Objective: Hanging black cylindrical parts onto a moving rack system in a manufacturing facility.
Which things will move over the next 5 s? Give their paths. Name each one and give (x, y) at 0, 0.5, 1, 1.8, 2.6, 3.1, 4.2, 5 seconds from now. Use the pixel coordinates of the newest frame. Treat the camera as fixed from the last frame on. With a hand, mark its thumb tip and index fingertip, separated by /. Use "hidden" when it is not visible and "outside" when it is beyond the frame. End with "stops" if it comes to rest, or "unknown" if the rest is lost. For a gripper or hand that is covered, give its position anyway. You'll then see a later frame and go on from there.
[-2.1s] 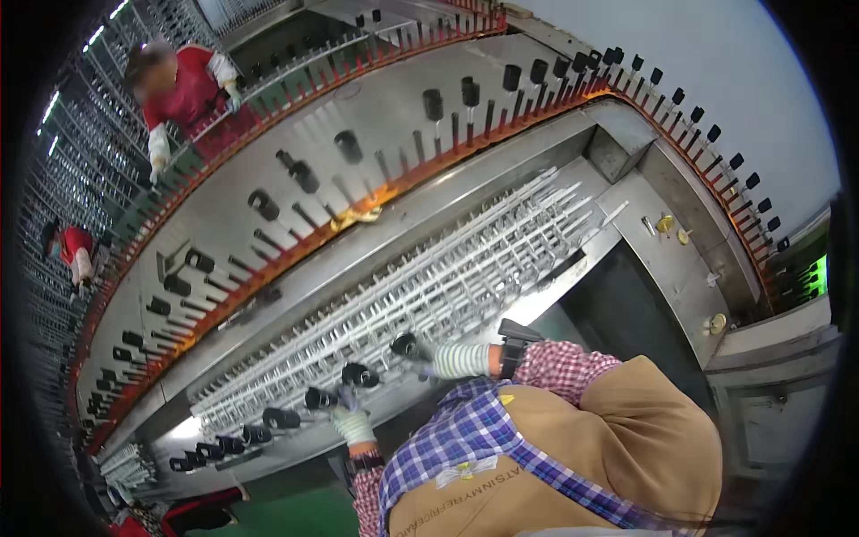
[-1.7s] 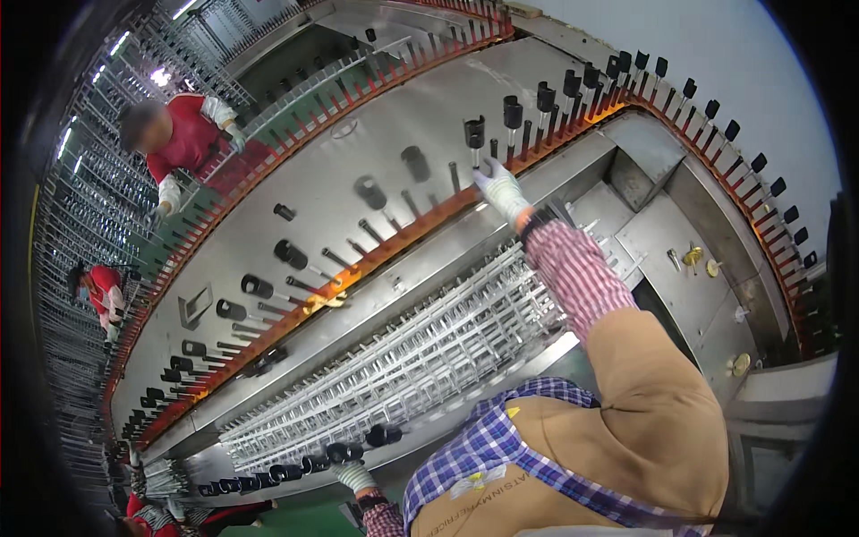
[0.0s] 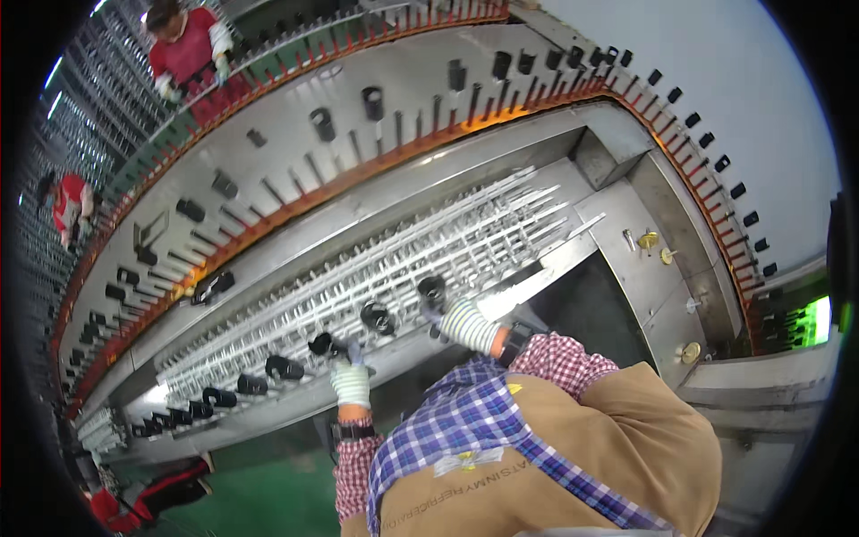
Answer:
long metal peg rack: (376, 336) (354, 364) (412, 335) (373, 312) (403, 294) (296, 317) outside hidden
black cylindrical part: (432, 291) (393, 263) (393, 263) (393, 263) (393, 263) (393, 263) hidden hidden
black cylindrical part: hidden (518, 64) (579, 93) (481, 262) (486, 248) (556, 209) hidden hidden
black cylindrical part: hidden hidden (582, 52) (462, 206) (469, 251) (469, 251) hidden hidden
left hand: (358, 338)/(358, 359) (333, 366)/(312, 370) (412, 335)/(391, 333) (388, 289)/(385, 299) (387, 306)/(380, 307) (210, 344)/(219, 321) outside/(340, 535) outside
right hand: (422, 315)/(433, 316) (507, 106)/(514, 103) (563, 77)/(556, 83) (456, 247)/(443, 257) (473, 268)/(476, 266) (533, 239)/(526, 232) outside unknown

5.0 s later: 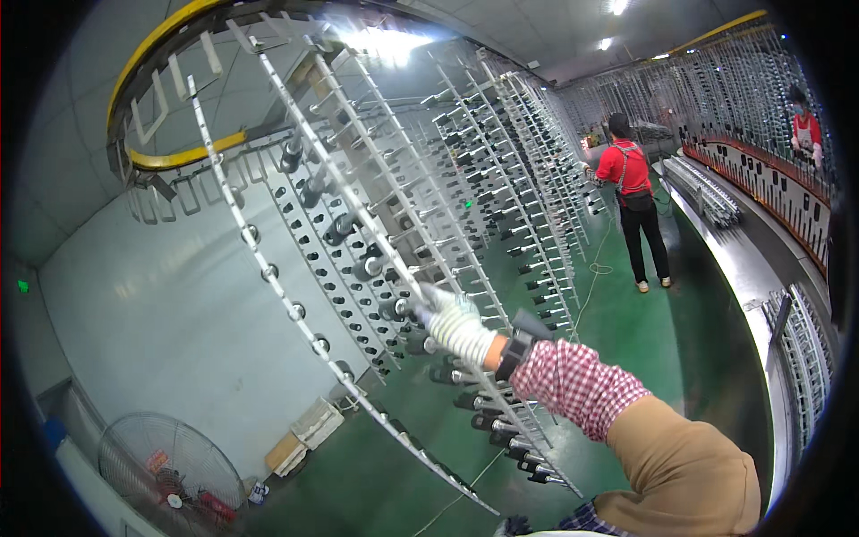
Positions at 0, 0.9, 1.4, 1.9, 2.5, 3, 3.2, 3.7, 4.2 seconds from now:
left hand: (503, 520)/(517, 514) (718, 358)/(720, 366) (792, 292)/(796, 291) (793, 267)/(798, 264) (786, 285)/(791, 286) (790, 266)/(795, 262) (790, 241)/(795, 238) (762, 251)/(767, 250) (788, 258)/(793, 253)
right hand: (416, 308)/(418, 286) (799, 402)/(792, 411) (801, 405)/(797, 410) (800, 412)/(797, 418) (771, 422)/(767, 421) unknown

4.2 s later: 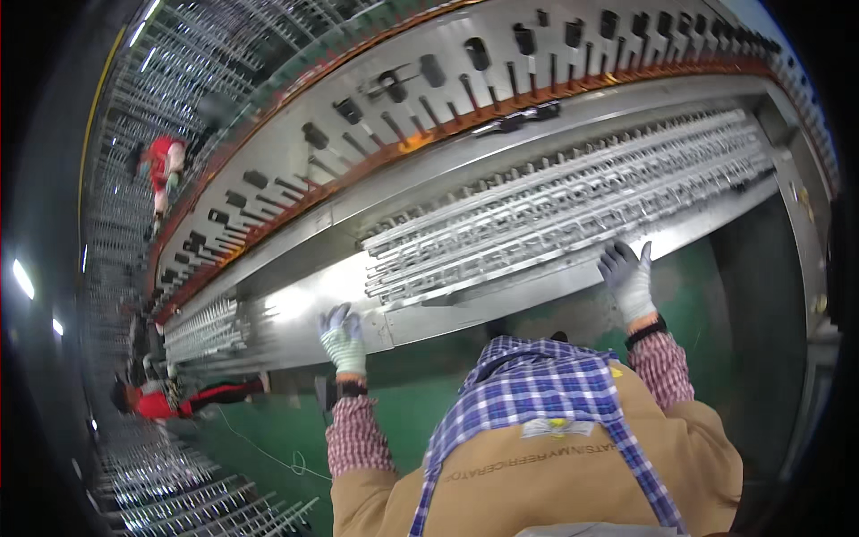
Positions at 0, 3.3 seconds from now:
left hand: (342, 319)/(336, 310) (483, 278)/(480, 277)
right hand: (633, 245)/(599, 244) (525, 272)/(534, 264)

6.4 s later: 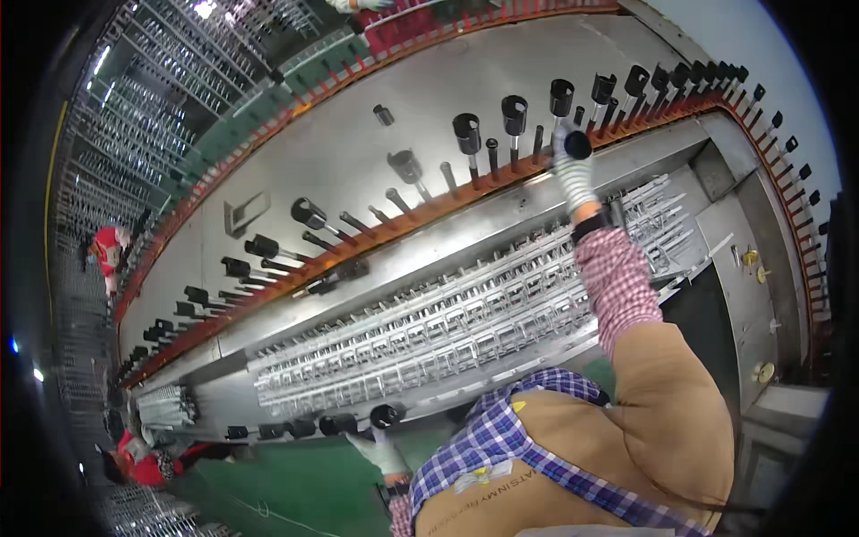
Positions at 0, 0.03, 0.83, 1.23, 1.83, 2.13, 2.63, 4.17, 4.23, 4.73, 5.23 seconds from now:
long metal peg rack: (450, 400) (452, 401) (465, 370) (479, 351) (464, 368) (494, 383) (507, 374) (531, 356) (534, 351) (555, 361) (556, 339)
black cylindrical part: (577, 145) (571, 145) (471, 407) (518, 349) (492, 365) stops
black cylindrical part: (561, 97) (551, 101) (452, 375) (444, 386) (444, 386) (444, 386) (444, 386) (444, 386) (444, 386) hidden hidden
black cylindrical part: hidden hidden hidden hidden (542, 110) (626, 126) (651, 160) (616, 306) stops
black cylindrical part: hidden hidden hidden hidden hidden hidden (638, 113) (531, 347) stops
black cylindrical part: hidden hidden hidden hidden hidden hidden hidden (610, 86) (614, 85) (681, 102) (680, 287)
black cylindrical part: hidden hidden hidden hidden hidden hidden hidden hidden hidden (676, 80) (658, 251)
left hand: (369, 427)/(350, 425) (371, 425)/(349, 424) (371, 394)/(378, 399) (370, 389)/(368, 390) (371, 415)/(350, 419) (468, 401)/(458, 396) (497, 364)/(498, 363) (491, 375)/(468, 379) (499, 373)/(475, 378) (526, 350)/(514, 350) (528, 329)/(519, 329)
right hand: (519, 151)/(525, 139) (533, 143)/(540, 130) (466, 387)/(464, 374) (503, 356)/(510, 351) (527, 141)/(532, 137) (607, 111)/(604, 115) (615, 164)/(607, 158) (612, 112)/(611, 103) (606, 108)/(605, 103) (675, 99)/(674, 98) (665, 254)/(653, 265)

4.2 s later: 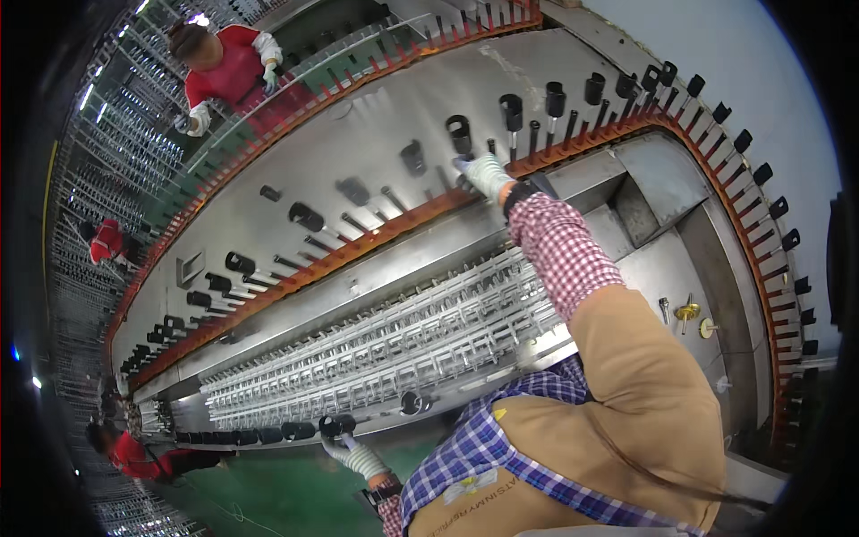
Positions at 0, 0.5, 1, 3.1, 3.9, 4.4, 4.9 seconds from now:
long metal peg rack: (383, 420) (397, 433) (389, 416) (250, 500) hidden hidden hidden
black cylindrical part: (459, 134) (577, 125) (520, 377) hidden hidden hidden hidden
black cylindrical part: hidden (569, 99) (498, 334) hidden hidden hidden hidden
left hand: (341, 439)/(325, 439) (362, 422)/(355, 420) (355, 406)/(355, 404) (319, 528)/(312, 523) outside outside (277, 519)/(279, 517)
right hand: (447, 166)/(453, 157) (567, 123)/(570, 121) (502, 340)/(493, 348) outside unknown

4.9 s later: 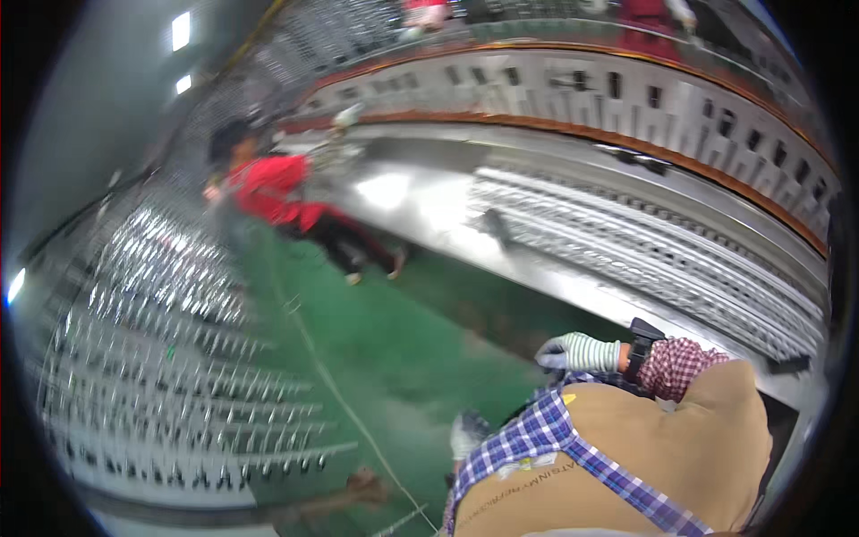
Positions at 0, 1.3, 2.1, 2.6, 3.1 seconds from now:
long metal peg rack: hidden hidden (766, 300) (765, 362) (735, 373)
left hand: (469, 420)/(474, 418) (501, 225)/(505, 209) (450, 254)/(451, 248) (396, 286)/(393, 279) (468, 301)/(464, 289)
right hand: (539, 362)/(538, 363) (651, 284)/(647, 291) (756, 296)/(744, 287) (749, 355)/(733, 348) (764, 382)/(755, 379)

